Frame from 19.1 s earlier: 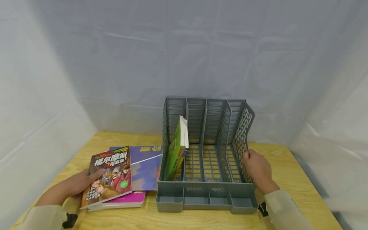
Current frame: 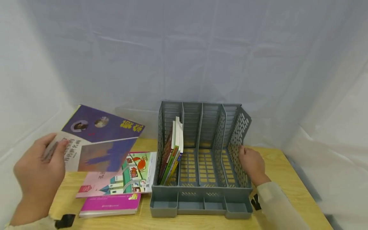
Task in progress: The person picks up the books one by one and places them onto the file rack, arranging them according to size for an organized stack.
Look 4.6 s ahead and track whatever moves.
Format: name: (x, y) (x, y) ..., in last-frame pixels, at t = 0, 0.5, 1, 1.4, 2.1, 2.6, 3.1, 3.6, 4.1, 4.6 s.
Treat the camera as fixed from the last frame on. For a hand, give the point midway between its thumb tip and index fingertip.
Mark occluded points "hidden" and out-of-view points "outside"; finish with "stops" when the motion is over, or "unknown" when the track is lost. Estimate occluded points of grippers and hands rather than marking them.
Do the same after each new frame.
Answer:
purple and white magazine: (97, 141) (106, 148) (108, 149) (112, 152) (114, 151) (106, 147) (124, 143) (135, 142) (122, 138) (134, 140)
left hand: (61, 136) (85, 131) (82, 133) (90, 137) (92, 136) (68, 135) (117, 157) (126, 157) (118, 158) (126, 157)

